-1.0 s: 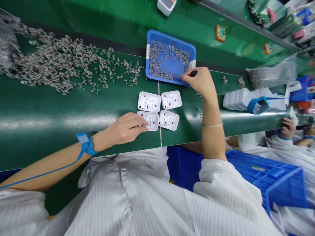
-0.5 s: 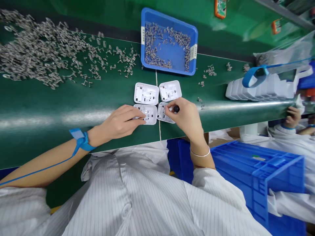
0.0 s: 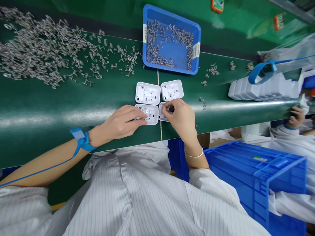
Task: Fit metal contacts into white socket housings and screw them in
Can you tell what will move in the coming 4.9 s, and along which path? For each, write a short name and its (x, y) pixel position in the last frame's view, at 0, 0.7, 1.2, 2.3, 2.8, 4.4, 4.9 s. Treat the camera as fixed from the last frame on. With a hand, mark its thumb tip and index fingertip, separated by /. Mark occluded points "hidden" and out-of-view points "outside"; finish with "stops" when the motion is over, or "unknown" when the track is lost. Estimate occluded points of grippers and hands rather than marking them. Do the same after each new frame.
black-handled screwdriver: (171, 109) (172, 113) (173, 112) (233, 107) (187, 72) hidden (191, 96)
white socket housing: (148, 114) (144, 107) stops
white socket housing: (164, 112) (164, 112) (164, 111) (170, 113) (170, 113) (173, 114) (169, 112)
left hand: (141, 121)/(145, 123) (158, 137)/(163, 124) (159, 134)/(164, 121) (167, 127)/(174, 106) (171, 121)/(169, 99) (170, 133)/(171, 114) (170, 135)/(172, 122)
right hand: (164, 107)/(166, 109) (165, 109)/(164, 109) (167, 108)/(164, 106) (295, 79)/(227, 94) (225, 16)/(187, 46) unknown

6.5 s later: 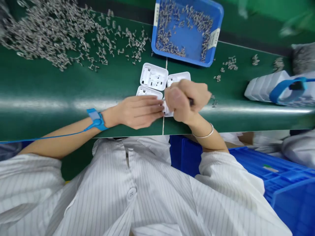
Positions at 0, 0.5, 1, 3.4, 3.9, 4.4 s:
black-handled screwdriver: (190, 102) (175, 42) (164, 36) hidden (157, 58) (160, 62)
left hand: (153, 120)/(164, 117) (153, 100)/(156, 86) (155, 100)/(156, 88) (154, 103)/(158, 85) (150, 97)/(151, 83) (150, 98)/(149, 86)

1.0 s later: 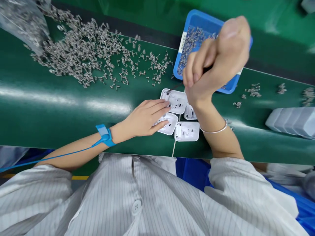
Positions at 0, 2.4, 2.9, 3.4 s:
black-handled screwdriver: (193, 76) hidden (184, 103) (186, 102)
left hand: (169, 123)/(172, 109) (168, 125)/(174, 108) (164, 118)/(166, 104) (164, 118)/(164, 105)

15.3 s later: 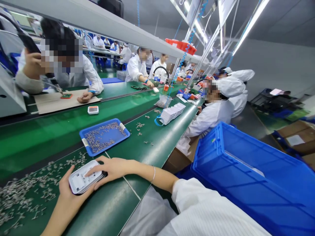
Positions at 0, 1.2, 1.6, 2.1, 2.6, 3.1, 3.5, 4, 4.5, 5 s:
black-handled screwdriver: hidden hidden hidden (126, 129) (125, 129) (107, 161) (102, 173) (99, 158) (98, 165) (97, 171)
white socket housing: hidden (91, 170) (95, 172) (95, 172) (95, 172) (92, 174) (88, 174) (93, 173) (93, 175) (91, 177)
white socket housing: hidden (103, 182) (105, 187) (104, 188) (105, 187) (102, 189) stops
white socket housing: (85, 176) (122, 180) (118, 179) (111, 180) stops
right hand: (96, 189)/(87, 176) (134, 184)/(132, 178) (129, 173)/(127, 169) (123, 131)/(124, 131) (123, 130)/(125, 130) (94, 167)/(97, 168) (85, 187)/(88, 184) (92, 167)/(92, 167) (90, 171)/(91, 171) (92, 171)/(91, 172)

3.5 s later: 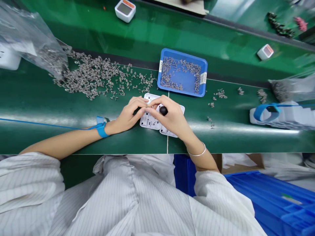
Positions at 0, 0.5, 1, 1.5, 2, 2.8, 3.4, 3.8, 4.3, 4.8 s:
black-handled screwdriver: (163, 111) (164, 93) (157, 97) (153, 102) (166, 110) (188, 86) hidden hidden hidden hidden
left hand: (145, 110)/(147, 110) (144, 103)/(144, 94) (146, 107)/(147, 94) (145, 106)/(146, 93) (145, 106)/(145, 94) (145, 105)/(144, 93) (145, 105)/(146, 94) (144, 110)/(155, 101) (146, 111)/(156, 98) (148, 111)/(156, 108)
right hand: (147, 109)/(149, 108) (154, 96)/(154, 96) (149, 97)/(149, 98) (151, 99)/(148, 99) (150, 102)/(145, 98) (185, 84)/(182, 85) (185, 78)/(183, 79) (157, 113)/(149, 111) (151, 111)/(144, 105) (152, 107)/(145, 106)

